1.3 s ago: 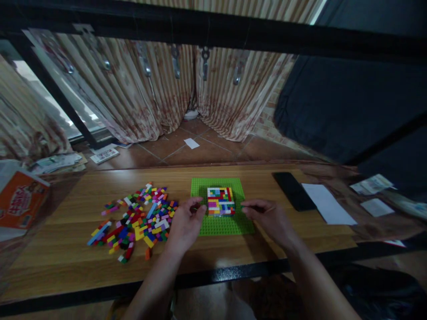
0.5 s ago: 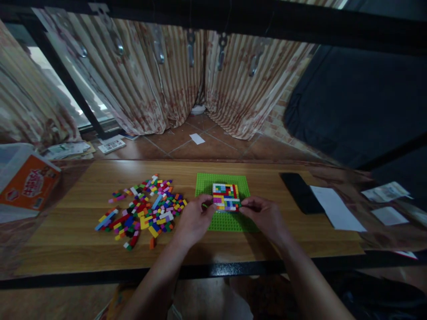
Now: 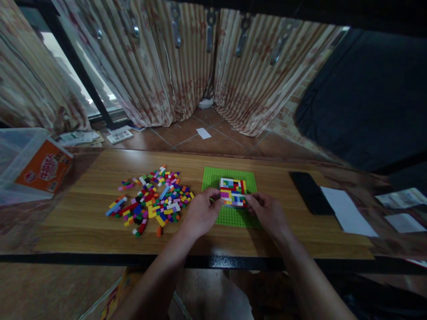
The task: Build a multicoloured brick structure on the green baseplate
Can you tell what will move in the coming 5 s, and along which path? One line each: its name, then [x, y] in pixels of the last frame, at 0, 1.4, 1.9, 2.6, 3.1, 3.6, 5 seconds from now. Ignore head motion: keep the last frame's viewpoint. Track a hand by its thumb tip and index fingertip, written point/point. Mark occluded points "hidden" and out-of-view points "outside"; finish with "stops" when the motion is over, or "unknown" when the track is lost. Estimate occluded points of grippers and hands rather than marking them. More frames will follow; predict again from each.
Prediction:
orange brick: [159, 231] [159, 231] [159, 231] [157, 235] [152, 231] [146, 227] [146, 227]
left hand: [222, 200]/[224, 197] [178, 175]/[179, 171] [133, 171]/[133, 169] [88, 176]/[89, 174] [72, 178]/[76, 175] [45, 183]/[49, 181] [55, 179]/[58, 177]
right hand: [245, 195]/[245, 201] [244, 191]/[241, 194] [188, 212]/[181, 210] [155, 240]/[155, 236] [156, 234]/[155, 234] [157, 223]/[157, 217] [171, 185]/[168, 186]

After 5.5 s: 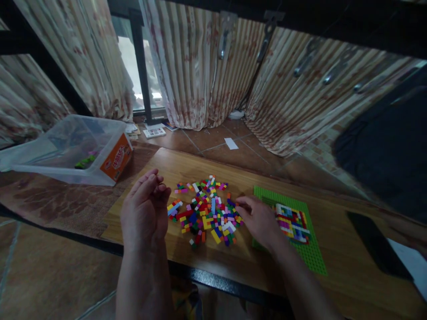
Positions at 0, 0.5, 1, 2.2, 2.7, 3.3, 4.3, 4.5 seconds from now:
left hand: [157, 175]/[156, 172] [163, 173]/[162, 172] [164, 175]/[164, 172] [177, 176]/[173, 172] [190, 176]/[185, 175] [177, 176]/[174, 175] [126, 183]/[122, 183] [127, 183]/[123, 182]
right hand: [238, 207]/[234, 203] [232, 200]/[228, 201] [233, 198]/[229, 198] [228, 208]/[225, 210] [235, 210]/[231, 211] [209, 216]/[206, 213] [201, 202]/[197, 202] [184, 185]/[176, 186]

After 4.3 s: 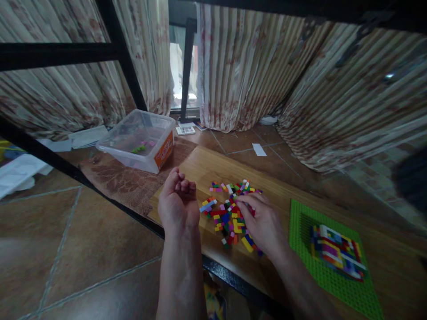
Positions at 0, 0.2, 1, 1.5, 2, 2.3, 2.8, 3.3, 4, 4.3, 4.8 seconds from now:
left hand: [179, 172]/[177, 171] [180, 173]/[177, 171] [181, 173]/[179, 169] [188, 172]/[187, 169] [192, 171]/[190, 168] [192, 172]/[192, 169] [195, 171]/[194, 167] [212, 169]/[212, 170] [212, 168]/[210, 169] [214, 172]/[214, 169] [224, 171]/[224, 170]
right hand: [238, 203]/[233, 203] [220, 183]/[211, 183] [250, 178]/[241, 178] [255, 190]/[242, 189] [249, 192]/[244, 192] [248, 192]/[243, 195] [249, 193]/[246, 196] [264, 196]/[259, 198] [243, 187]/[238, 187] [246, 191]/[240, 190] [269, 198]/[264, 197]

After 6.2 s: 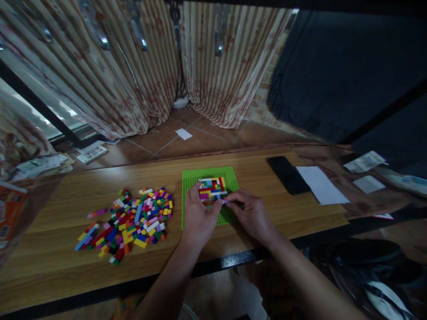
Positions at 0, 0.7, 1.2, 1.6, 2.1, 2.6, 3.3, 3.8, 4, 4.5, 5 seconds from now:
long light blue brick: [138, 212] [138, 212] [138, 212] [138, 212] [138, 212] hidden hidden hidden [163, 189] [208, 187] [209, 188]
left hand: [217, 199]/[202, 183] [221, 199]/[202, 183] [218, 197]/[201, 182] [204, 198]/[204, 192] [197, 204]/[205, 203] [132, 211]/[140, 208] [132, 219]/[138, 217] [139, 207]/[140, 207] [162, 194]/[165, 195] [206, 190]/[211, 180] [199, 187]/[203, 179]
right hand: [228, 202]/[224, 204] [228, 199]/[228, 199] [229, 194]/[229, 197] [228, 189]/[225, 183] [218, 185]/[222, 172] [200, 194]/[205, 183] [201, 196]/[208, 190] [206, 186]/[206, 188] [219, 175]/[213, 179] [213, 186]/[206, 183] [216, 187]/[212, 187]

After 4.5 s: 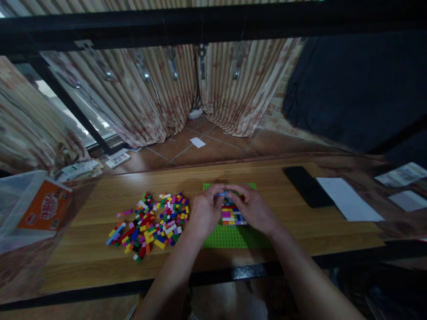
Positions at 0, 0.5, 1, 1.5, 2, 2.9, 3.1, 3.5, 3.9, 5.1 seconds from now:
left hand: [222, 197]/[227, 187] [214, 194]/[219, 186] [221, 193]/[221, 188] [222, 194]/[222, 188] [221, 196]/[222, 188] [177, 193]/[181, 188] [147, 214]/[152, 214] [127, 238]/[131, 236] [132, 230]/[137, 230] [161, 201]/[165, 200]
right hand: [228, 194]/[222, 190] [231, 194]/[227, 195] [233, 195]/[229, 196] [232, 195]/[228, 196] [232, 197]/[230, 198] [233, 200]/[234, 199] [233, 200]/[234, 199] [233, 199]/[233, 199] [232, 199]/[232, 200] [238, 194]/[235, 194]

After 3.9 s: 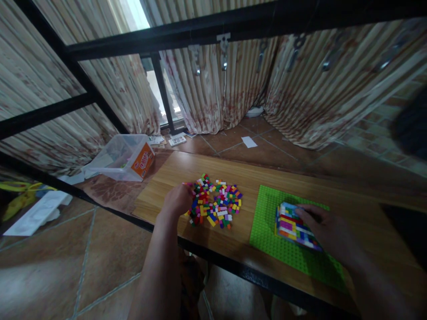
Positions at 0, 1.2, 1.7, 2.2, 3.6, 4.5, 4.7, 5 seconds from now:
long red brick: hidden [243, 178] [240, 178] [242, 186] [268, 187] [243, 183] [255, 187] [283, 204]
small yellow and magenta brick piece: hidden [245, 183] hidden hidden [270, 193] [241, 214] hidden hidden
left hand: [192, 197]/[194, 199] [221, 184]/[223, 184] [227, 169]/[230, 169] [224, 182]/[226, 183] [271, 189]/[273, 196] [249, 181]/[245, 182] [258, 186]/[254, 193] [284, 199]/[273, 213]
right hand: [297, 210]/[292, 211] [311, 207]/[302, 206] [246, 180]/[244, 177] [247, 183]/[239, 180] [266, 195]/[265, 185] [245, 216]/[238, 209] [250, 210]/[243, 207] [287, 208]/[277, 201]

